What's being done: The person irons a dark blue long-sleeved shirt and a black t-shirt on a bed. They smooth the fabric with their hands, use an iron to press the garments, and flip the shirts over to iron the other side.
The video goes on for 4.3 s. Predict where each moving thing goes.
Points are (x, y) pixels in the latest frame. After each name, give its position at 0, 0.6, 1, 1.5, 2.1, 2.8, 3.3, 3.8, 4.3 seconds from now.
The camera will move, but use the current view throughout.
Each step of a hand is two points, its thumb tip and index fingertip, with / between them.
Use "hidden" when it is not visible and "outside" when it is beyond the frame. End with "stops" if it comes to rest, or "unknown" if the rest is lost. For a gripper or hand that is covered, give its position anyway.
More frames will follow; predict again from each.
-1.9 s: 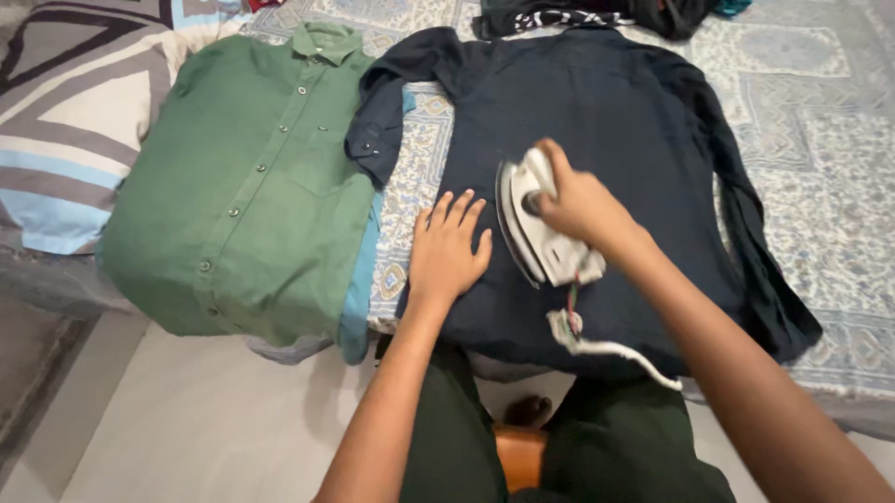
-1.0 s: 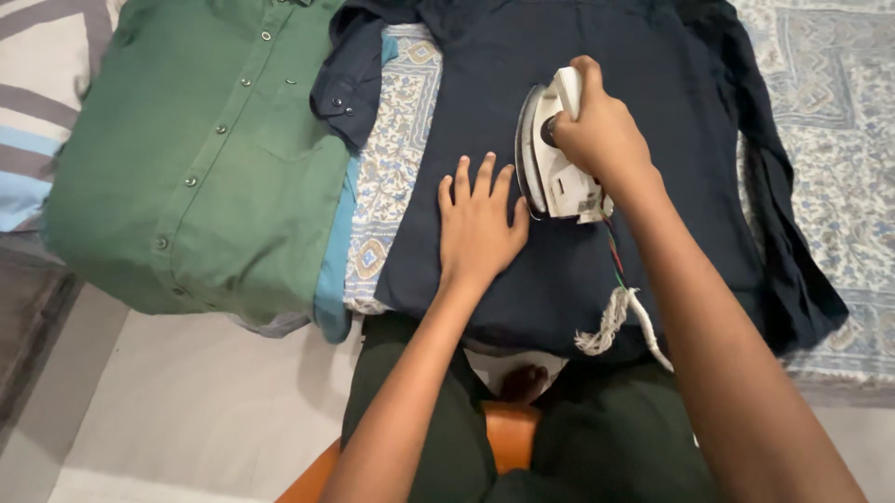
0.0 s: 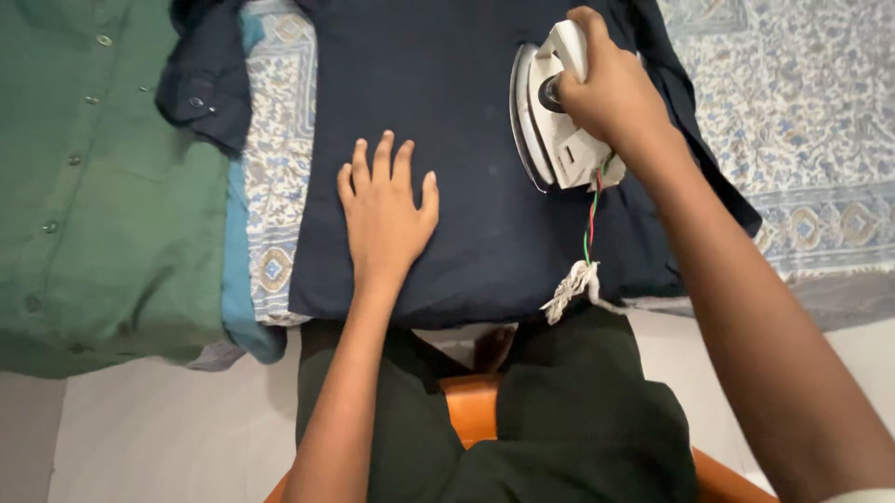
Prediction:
white clothes iron: (562, 115) (771, 84) outside (867, 88) stops
dark blue long-sleeved shirt: (473, 119) (473, 119) (473, 119) (501, 112) (473, 117) (491, 122) (489, 134) (499, 155) (490, 176)
left hand: (428, 177)/(404, 143) (563, 205)/(534, 145) (662, 189)/(640, 137) (661, 186)/(639, 140) (560, 115)/(547, 95) (558, 157)/(530, 158) (605, 255)/(570, 232) (523, 324)/(463, 266) (514, 386)/(521, 340)
right hand: (571, 74)/(582, 9) (840, 127)/(815, 60) (884, 126)/(848, 71) (727, 173)/(736, 165) (626, 217)/(622, 192) (614, 344)/(601, 297) (619, 292)/(628, 249) (550, 371)/(523, 343) (593, 312)/(581, 274)

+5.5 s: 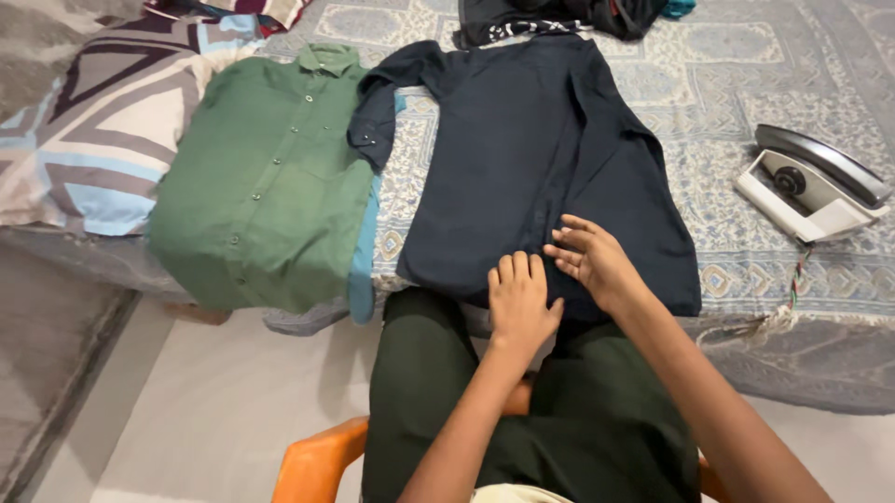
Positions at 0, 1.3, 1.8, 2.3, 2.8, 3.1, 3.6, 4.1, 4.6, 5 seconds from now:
white clothes iron: (815, 184) (815, 184) (815, 184) (815, 184) (815, 184) (815, 184) (815, 184) (798, 205) (545, 218) (585, 177)
dark blue long-sleeved shirt: (538, 168) (546, 148) (558, 165) (550, 167) (550, 168) (559, 153) (552, 171) stops
left hand: (560, 304)/(536, 268) (555, 129)/(543, 111) (595, 65)/(584, 60) (618, 33)/(611, 41) (619, 53)/(610, 49) (592, 117)/(594, 83) (528, 227)/(523, 187) (527, 224)/(519, 189) (495, 224)/(478, 189) (513, 233)/(507, 192)
right hand: (566, 233)/(561, 220) (569, 176)/(567, 170) (640, 93)/(646, 95) (659, 87)/(664, 91) (669, 84)/(671, 91) (672, 78)/(675, 85) (715, 152)/(727, 131) (762, 196)/(786, 187) (542, 190)/(552, 158) (586, 149)/(600, 114)

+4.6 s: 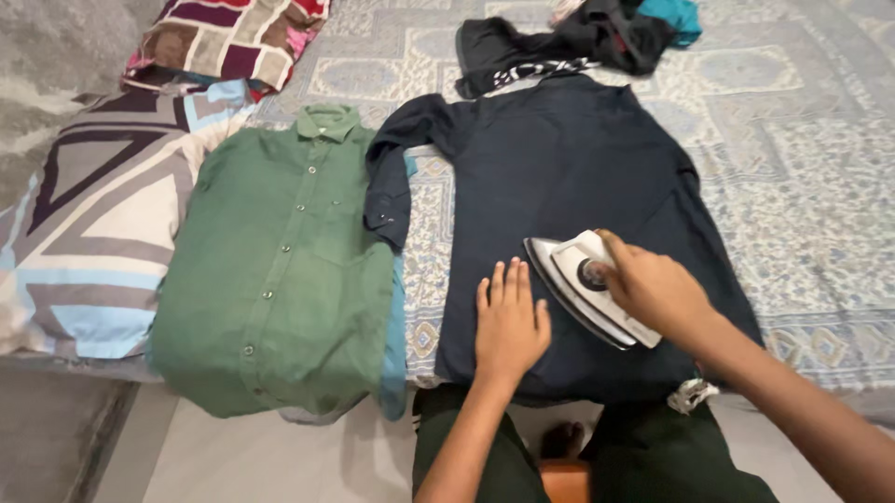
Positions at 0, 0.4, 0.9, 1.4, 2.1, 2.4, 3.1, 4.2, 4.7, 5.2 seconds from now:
white clothes iron: (593, 286) (628, 234) (665, 161) (627, 273) (638, 186) (655, 158) (840, 201) (792, 219) stops
dark blue long-sleeved shirt: (580, 231) (580, 231) (580, 231) (580, 231) (580, 231) (580, 231) (580, 231) (580, 231) (594, 220) (596, 220)
left hand: (543, 302)/(520, 263) (564, 312)/(552, 265) (562, 290)/(551, 244) (551, 296)/(533, 257) (551, 289)/(531, 247) (546, 290)/(524, 248) (553, 293)/(534, 255) (472, 249)/(454, 231) (389, 175)/(367, 168) (500, 282)/(506, 280)
right hand: (597, 269)/(604, 230) (634, 210)/(646, 170) (666, 124)/(686, 96) (636, 242)/(644, 204) (641, 154)/(658, 119) (661, 125)/(677, 97) (816, 228)/(801, 196) (516, 249)/(516, 220) (515, 248)/(517, 223) (526, 243)/(528, 224)

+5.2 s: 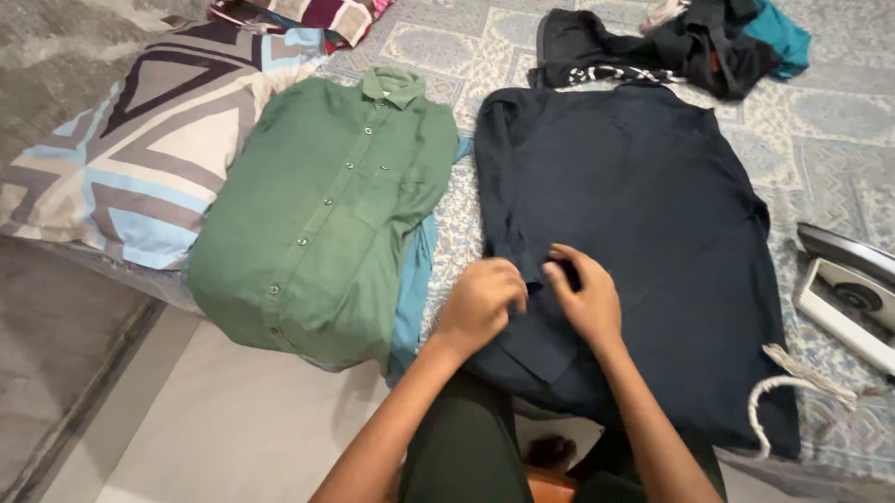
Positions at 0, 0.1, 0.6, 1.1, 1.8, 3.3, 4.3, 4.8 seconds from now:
white clothes iron: (850, 293) (850, 293) (850, 293) (850, 293) (850, 293) (868, 284) (646, 314) (600, 229)
left hand: (511, 298)/(518, 298) (493, 261)/(482, 244) (521, 241)/(523, 236) (515, 298)/(494, 279) (679, 376)/(710, 335) (688, 451)/(705, 394) outside/(675, 430) (685, 501)/(689, 426)
right hand: (548, 263)/(555, 243) (524, 286)/(533, 256) (581, 255)/(563, 250) (547, 269)/(552, 256) (667, 300)/(649, 299) (823, 333)/(844, 303) (646, 305)/(670, 280) (605, 205)/(642, 209)

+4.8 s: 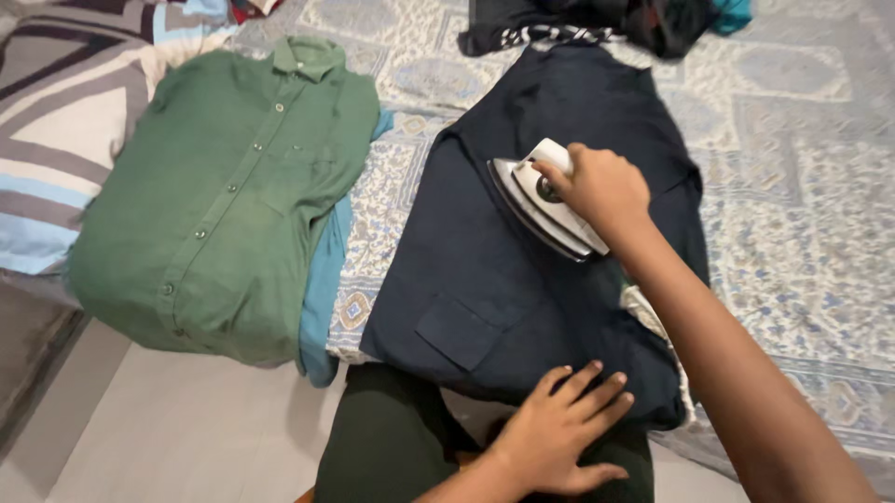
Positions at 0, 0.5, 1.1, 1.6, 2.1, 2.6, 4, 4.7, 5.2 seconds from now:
white clothes iron: (551, 201) (594, 206) (522, 108) (562, 167) (546, 96) (671, 143) (867, 272) stops
dark blue long-sleeved shirt: (552, 231) (552, 231) (552, 231) (552, 231) (552, 231) (552, 231) (552, 231) (581, 251) (605, 293)
left hand: (620, 474)/(624, 397) (534, 287)/(534, 239) (502, 229)/(494, 182) (501, 157)/(485, 122) (486, 147)/(477, 122) (490, 162)/(478, 127) (486, 130)/(446, 104) (563, 189)/(561, 177) (581, 153)/(581, 136)
right hand: (537, 172)/(577, 175) (595, 171)/(604, 186) (529, 75)/(549, 76) (561, 124)/(581, 122) (550, 55)/(573, 57) (670, 142)/(697, 114) (591, 206)/(594, 180) (561, 129)/(588, 117) (707, 243)/(698, 214)

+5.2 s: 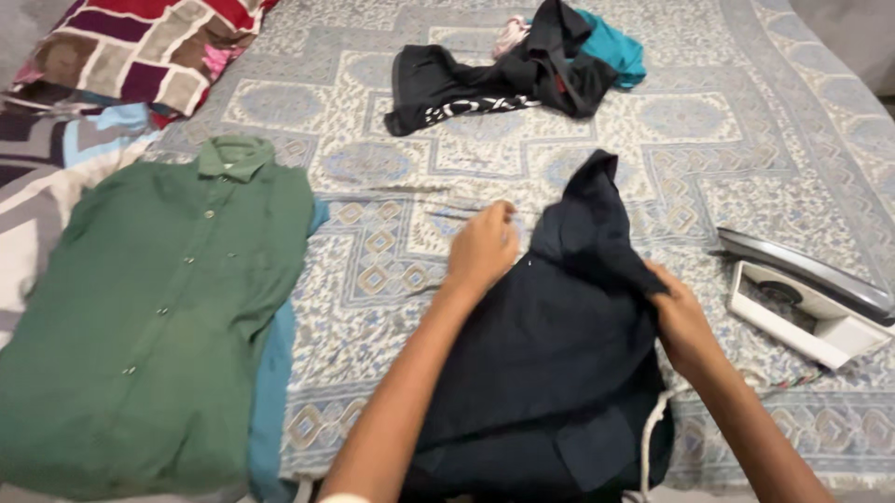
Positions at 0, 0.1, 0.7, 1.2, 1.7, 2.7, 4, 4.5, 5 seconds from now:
dark blue long-sleeved shirt: (559, 349) (559, 354) (551, 354) (530, 352) outside hidden outside outside (236, 291)
left hand: (513, 226)/(511, 209) (506, 220)/(524, 186) (604, 218)/(618, 227) (496, 183)/(509, 168) unknown
right hand: (644, 296)/(631, 266) (654, 312)/(643, 282) (632, 334)/(619, 310) (677, 294)/(673, 260) outside unknown

